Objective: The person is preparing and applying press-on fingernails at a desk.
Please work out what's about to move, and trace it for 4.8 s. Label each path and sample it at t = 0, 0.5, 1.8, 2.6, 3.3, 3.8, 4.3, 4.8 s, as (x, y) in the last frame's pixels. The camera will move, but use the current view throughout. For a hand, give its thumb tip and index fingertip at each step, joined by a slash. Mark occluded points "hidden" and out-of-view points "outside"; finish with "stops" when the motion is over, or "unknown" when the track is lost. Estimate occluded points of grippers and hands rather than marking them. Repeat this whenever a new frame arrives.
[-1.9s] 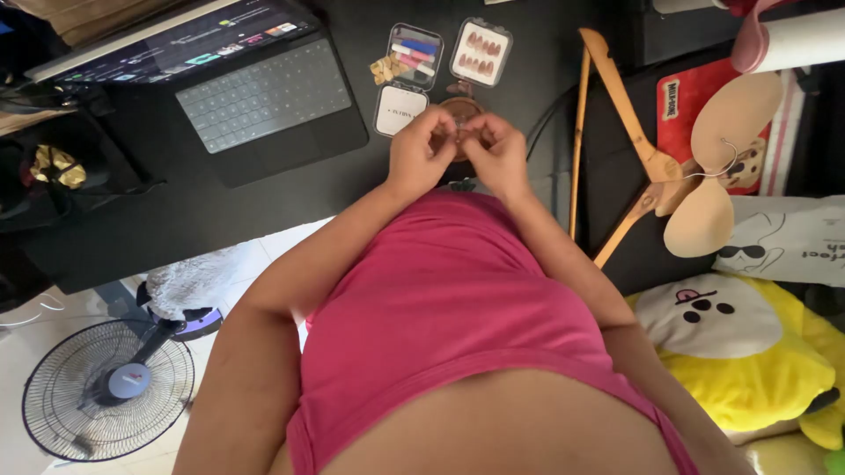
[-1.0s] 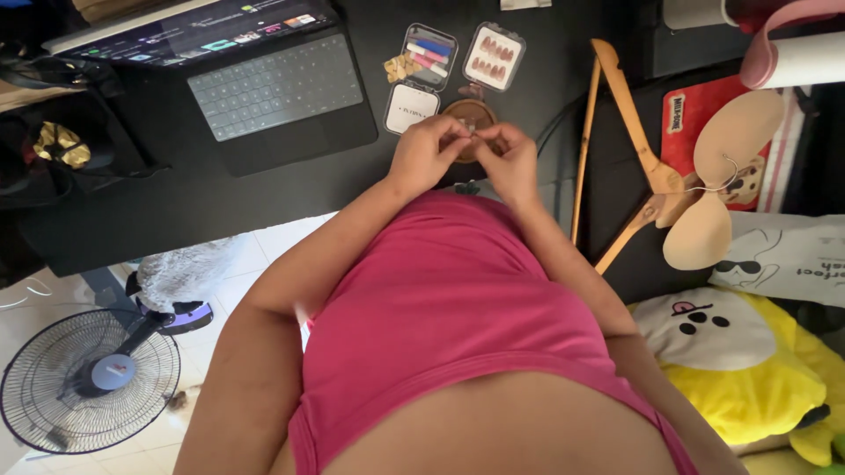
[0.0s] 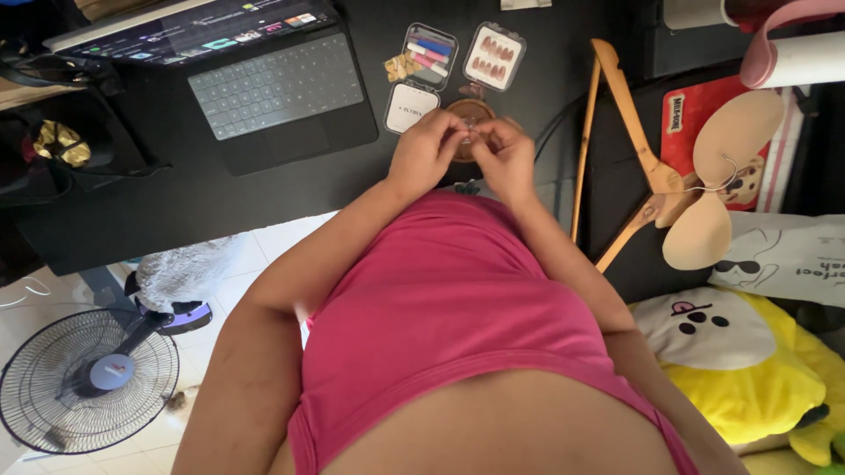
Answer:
small clear adhesive tab sheet: (469, 131) (468, 129) (470, 133) (467, 139) (462, 150) stops
left hand: (463, 134)/(458, 129) (460, 139)/(458, 136) (462, 163)/(464, 158) (458, 145)/(455, 140) (459, 166)/(468, 162) (457, 158)/(469, 158) (459, 147)/(463, 140) (439, 142)/(444, 134)
right hand: (472, 136)/(473, 133) (479, 139)/(474, 134) (473, 164)/(480, 156) (495, 130)/(496, 127) (491, 141)/(491, 144) (502, 140)/(492, 131) (505, 143)/(491, 135) (462, 146)/(456, 140)

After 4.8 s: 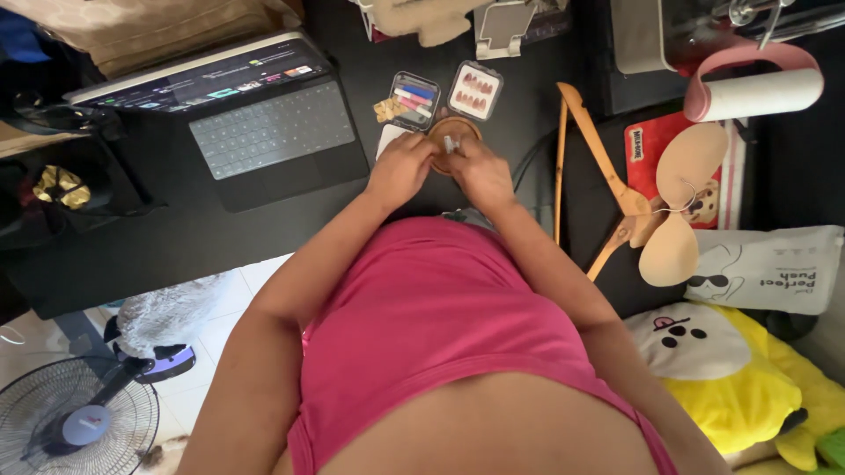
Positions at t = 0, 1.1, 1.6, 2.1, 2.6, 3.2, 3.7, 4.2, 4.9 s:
small clear adhesive tab sheet: (450, 144) (450, 145) (453, 148) (455, 146) (462, 141) (465, 133) (456, 138) (458, 138) (461, 132)
left hand: (430, 161)/(434, 153) (440, 162)/(439, 161) (441, 159)/(445, 155) (450, 164)/(446, 158) (455, 148)/(452, 145) (464, 149)/(459, 142) (452, 165)/(452, 154) (455, 158)/(452, 154) (454, 163)/(458, 146)
right hand: (451, 165)/(446, 159) (451, 167)/(456, 158) (466, 172)/(468, 163) (460, 163)/(455, 159) (463, 159)/(467, 152) (475, 139)/(472, 139) (463, 156)/(466, 152) (470, 159)/(467, 148) (473, 152)/(474, 150)

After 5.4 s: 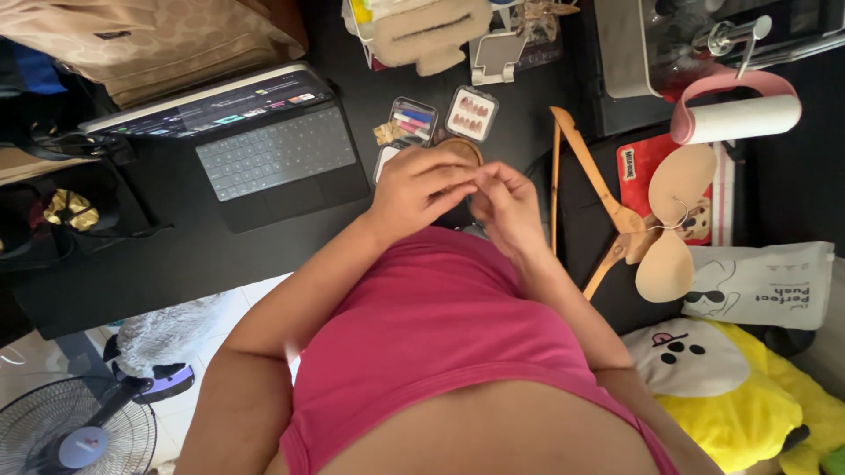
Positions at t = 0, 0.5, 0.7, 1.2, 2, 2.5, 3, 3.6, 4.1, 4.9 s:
left hand: (466, 191)/(473, 173) (468, 184)/(470, 173) (470, 181)/(465, 173) (486, 206)/(491, 197) (474, 190)/(482, 187) (470, 195)/(477, 193) (464, 185)/(474, 182) (465, 184)/(475, 181) (464, 181)/(472, 179) (456, 162)/(454, 158)
right hand: (481, 176)/(476, 180) (487, 181)/(492, 184) (486, 184)/(488, 189) (492, 206)/(497, 206) (482, 202)/(494, 190) (482, 204)/(492, 195) (479, 192)/(485, 191) (474, 200)/(490, 182) (480, 193)/(490, 184) (509, 160)/(509, 156)

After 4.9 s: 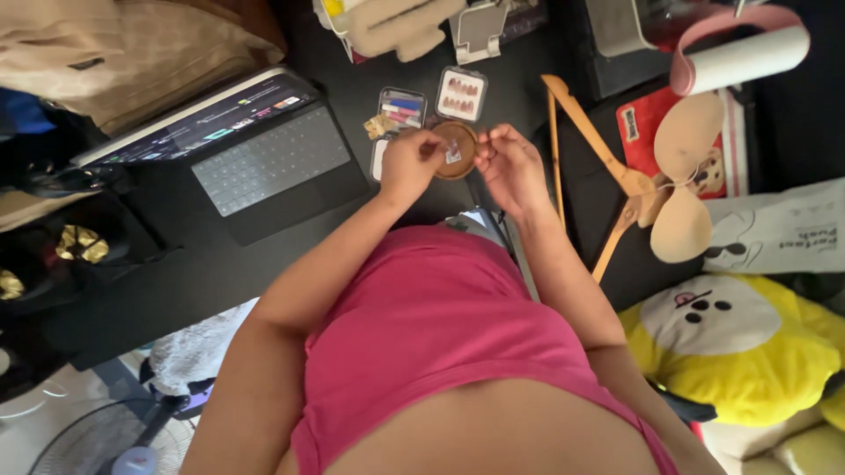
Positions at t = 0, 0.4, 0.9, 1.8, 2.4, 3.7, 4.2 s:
white NAILUXE card: (382, 158) (382, 158) (382, 158) (382, 158) (382, 158) (382, 158) (499, 117)
left hand: (443, 146)/(442, 142) (469, 138)/(475, 126) (498, 154)/(515, 138) (446, 123)/(460, 118) (469, 196)/(469, 194) (441, 193)/(456, 168) (483, 137)/(485, 105)
right hand: (496, 138)/(496, 134) (504, 149)/(493, 128) (527, 144)/(515, 102) (468, 141)/(470, 109) (503, 176)/(503, 175) (457, 183)/(459, 186) (500, 133)/(504, 110)

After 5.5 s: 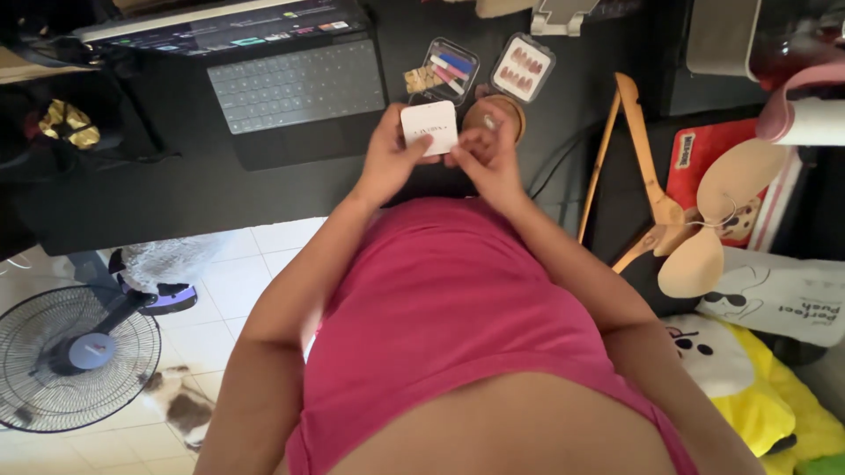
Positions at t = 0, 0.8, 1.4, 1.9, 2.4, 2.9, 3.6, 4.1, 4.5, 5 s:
white NAILUXE card: (429, 128) (431, 143) (430, 137) (435, 133) (445, 149) (460, 161) (471, 171) (469, 172) (470, 171) (484, 192)
round wooden coaster: (496, 121) (480, 139) (473, 142) stops
pink-brown press-on nail: hidden hidden hidden (477, 146) (493, 166) (516, 156) (545, 140) (531, 148) (533, 144) (498, 181)
left hand: (429, 136)/(423, 119) (427, 143)/(438, 127) (452, 138)/(460, 127) (473, 152)/(471, 129) (483, 167)/(485, 143) (447, 126)/(503, 129) (436, 110)/(531, 137) (434, 113)/(521, 133) (431, 113)/(516, 133) (453, 136)/(548, 151)
right hand: (456, 153)/(474, 114) (482, 156)/(502, 119) (487, 141)/(484, 134) (485, 164)/(495, 141) (487, 170)/(498, 157) (525, 160)/(526, 155) (556, 137)/(561, 122) (535, 158)/(543, 125) (538, 160)/(546, 127) (526, 219)/(549, 188)

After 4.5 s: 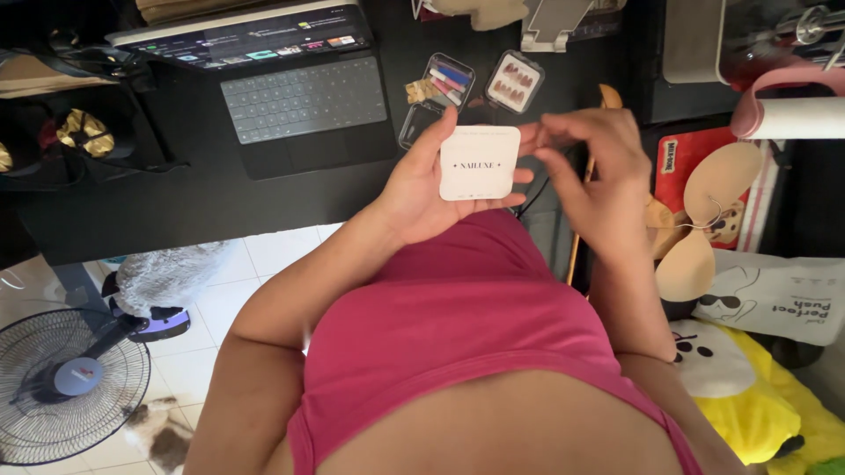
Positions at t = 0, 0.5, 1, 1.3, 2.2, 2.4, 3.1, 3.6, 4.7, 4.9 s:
white NAILUXE card: (479, 162) (498, 178) (499, 178) (500, 178) (497, 178) (497, 178) (483, 168) (419, 154) (459, 154) (458, 149)
pink-brown press-on nail: (540, 136) (507, 171) (476, 204) (473, 204) (470, 203) (471, 203) (463, 189) hidden (446, 161) (442, 156)
left hand: (444, 106)/(521, 128) (470, 124)/(555, 141) (469, 139)/(536, 159) (468, 140)/(526, 162) (466, 138)/(526, 152) (466, 138)/(507, 147) (454, 129)/(508, 130) (404, 123)/(430, 135) (446, 148)/(454, 125) (441, 143)/(445, 126)
right hand: (543, 152)/(553, 119) (535, 205)/(558, 174) (478, 214)/(483, 191) (476, 215)/(479, 190) (478, 210)/(476, 190) (477, 208)/(475, 187) (467, 200)/(467, 176) (501, 142)/(505, 129) (506, 101)/(499, 77) (487, 91)/(481, 73)

